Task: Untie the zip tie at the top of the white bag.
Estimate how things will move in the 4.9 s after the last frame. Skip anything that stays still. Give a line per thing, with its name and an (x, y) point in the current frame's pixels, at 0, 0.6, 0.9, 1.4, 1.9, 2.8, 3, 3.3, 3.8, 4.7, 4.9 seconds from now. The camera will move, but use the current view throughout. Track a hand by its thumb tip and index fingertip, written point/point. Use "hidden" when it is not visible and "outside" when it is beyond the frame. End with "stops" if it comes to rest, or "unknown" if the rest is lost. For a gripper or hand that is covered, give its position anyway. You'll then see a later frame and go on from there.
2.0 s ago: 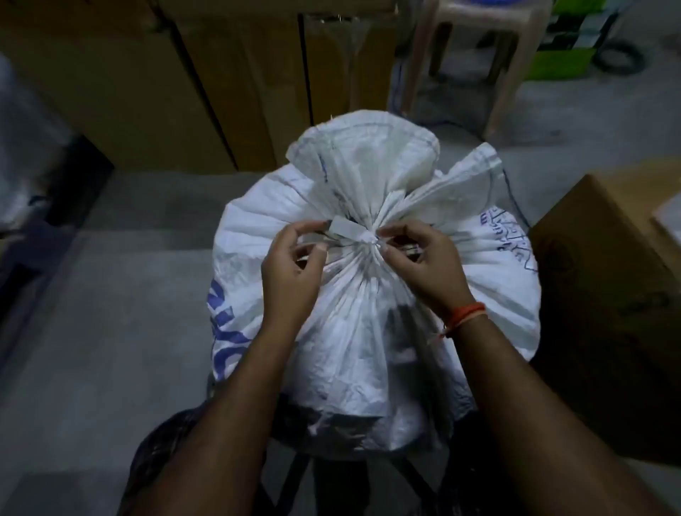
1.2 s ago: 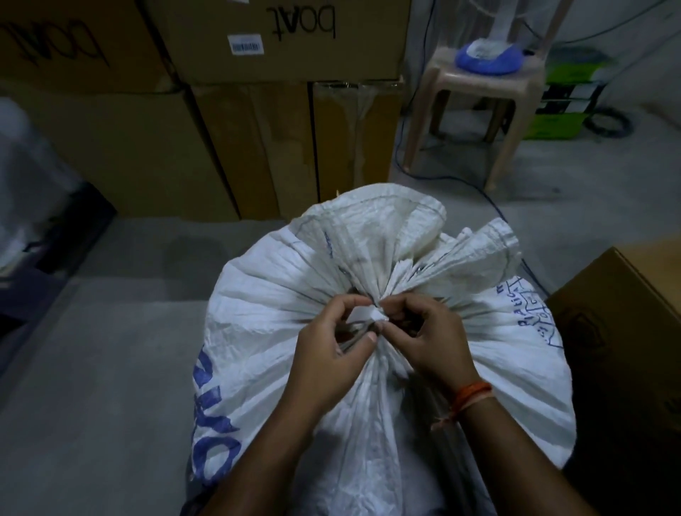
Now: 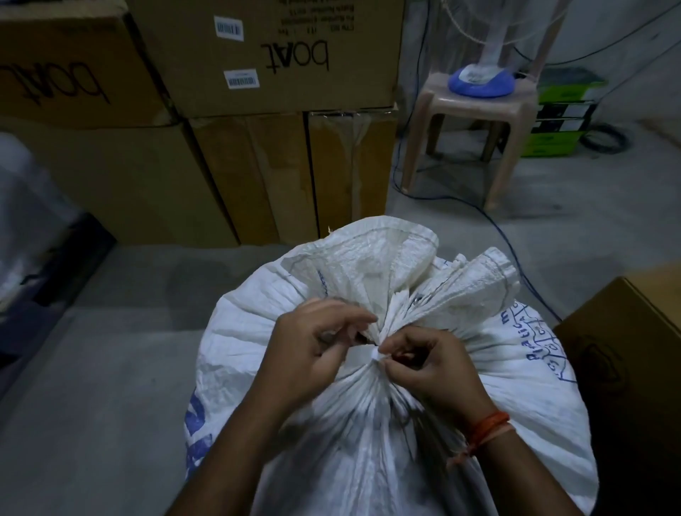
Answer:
white zip tie with tag: (373, 353) (378, 350) (372, 350) (368, 359) (374, 363) (380, 365) (380, 365) (380, 361) stops
left hand: (351, 326)/(373, 315) (412, 319)/(438, 282) (406, 317)/(437, 304) (400, 317)/(418, 288) (356, 358)/(364, 354) (369, 362)/(368, 357) (371, 362)/(372, 359) (370, 359)/(371, 358) (369, 357)/(372, 358) (368, 360)/(366, 360) (360, 360)/(358, 363)
right hand: (379, 363)/(382, 356) (386, 360)/(389, 354) (382, 359)/(386, 355) (377, 367)/(380, 362) (384, 375)/(386, 368) (382, 380)/(388, 369) (384, 379)/(390, 368) (387, 377)/(392, 364) stops

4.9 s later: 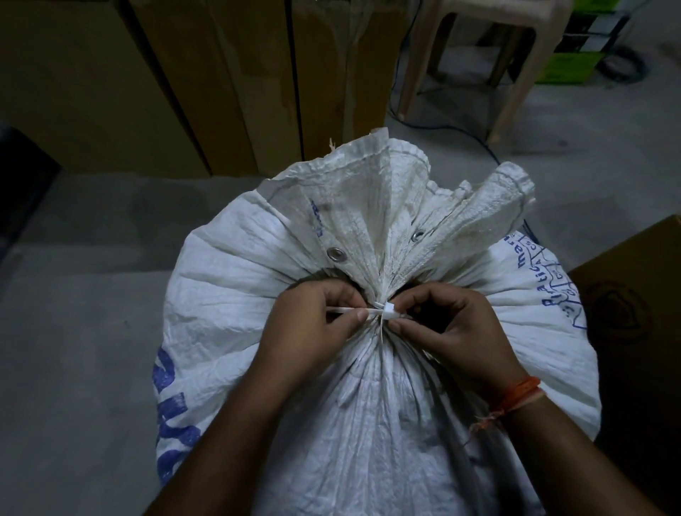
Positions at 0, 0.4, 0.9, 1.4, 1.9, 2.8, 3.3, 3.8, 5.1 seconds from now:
left hand: (364, 310)/(362, 314) (364, 309)/(367, 311) (371, 308)/(373, 310) (372, 308)/(373, 313) (366, 307)/(370, 310) (378, 312)/(373, 311) (378, 311)/(376, 309) (376, 308)/(372, 308) (370, 308)/(371, 307)

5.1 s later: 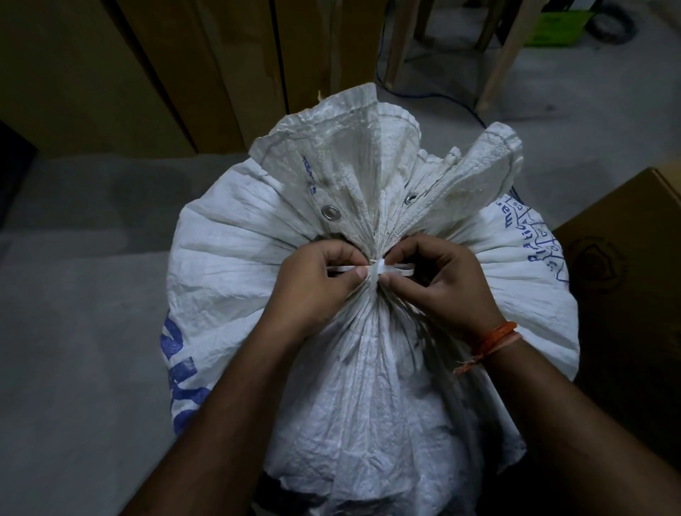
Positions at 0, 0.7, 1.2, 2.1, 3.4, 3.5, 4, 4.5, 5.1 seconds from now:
left hand: (365, 269)/(365, 268) (363, 269)/(365, 270) (376, 269)/(376, 268) (363, 270)/(365, 269) (378, 266)/(368, 240) (377, 268)/(369, 241) (373, 272)/(377, 266) (375, 270)/(385, 257) (368, 280)/(376, 270)
right hand: (383, 275)/(390, 266) (388, 277)/(393, 266) (387, 275)/(393, 264) (386, 277)/(392, 266) (392, 272)/(404, 268) (396, 277)/(407, 273) (425, 284)/(445, 279) (415, 265)/(407, 270) (399, 277)/(401, 274)

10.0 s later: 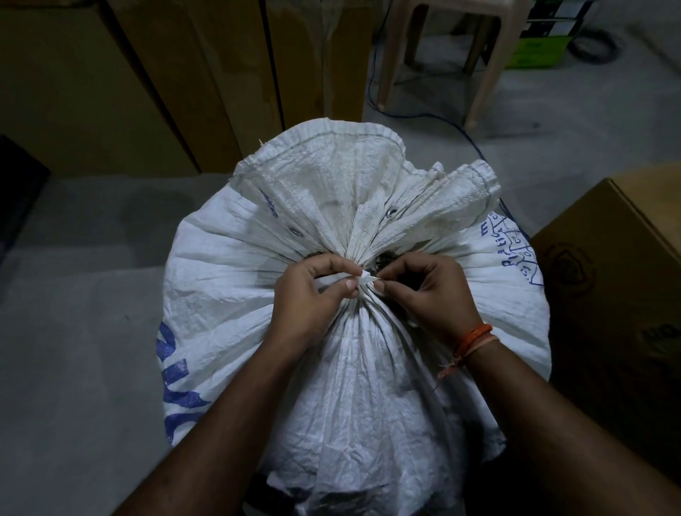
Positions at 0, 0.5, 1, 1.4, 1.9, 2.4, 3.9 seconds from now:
right hand: (376, 284)/(380, 282) (377, 286)/(381, 280) (382, 283)/(382, 280) (381, 284)/(386, 279) (386, 284)/(387, 280) (382, 284)/(390, 276) (401, 285)/(405, 282)

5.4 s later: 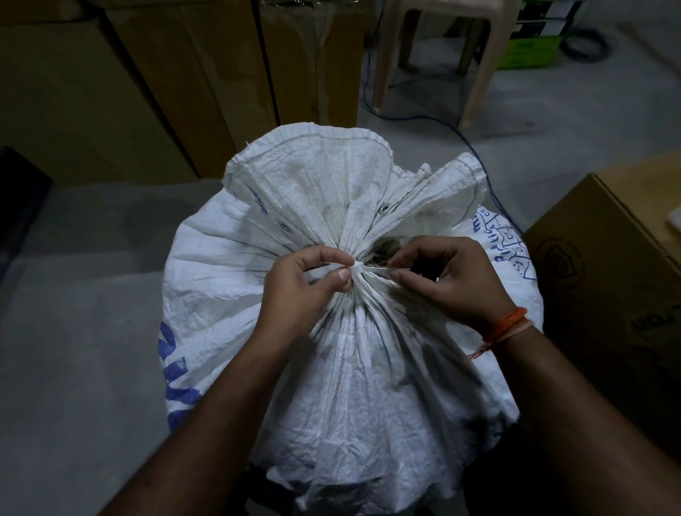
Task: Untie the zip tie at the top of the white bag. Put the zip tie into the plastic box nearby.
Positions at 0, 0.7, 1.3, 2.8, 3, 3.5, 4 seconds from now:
white zip tie with tag: (358, 267) (353, 268) (346, 273) (409, 273) (462, 298) (567, 380) (577, 408)
left hand: (345, 273)/(350, 266) (344, 274)/(345, 265) (340, 278)/(334, 269) (323, 291)/(330, 279) (314, 324)/(312, 300) (488, 384)/(507, 352) (458, 367)/(484, 367)
right hand: (395, 272)/(395, 270) (382, 276)/(384, 274) (374, 279)/(377, 276) (412, 284)/(413, 279) (472, 308)/(471, 308) (596, 431)/(596, 443) (637, 498)/(625, 502)

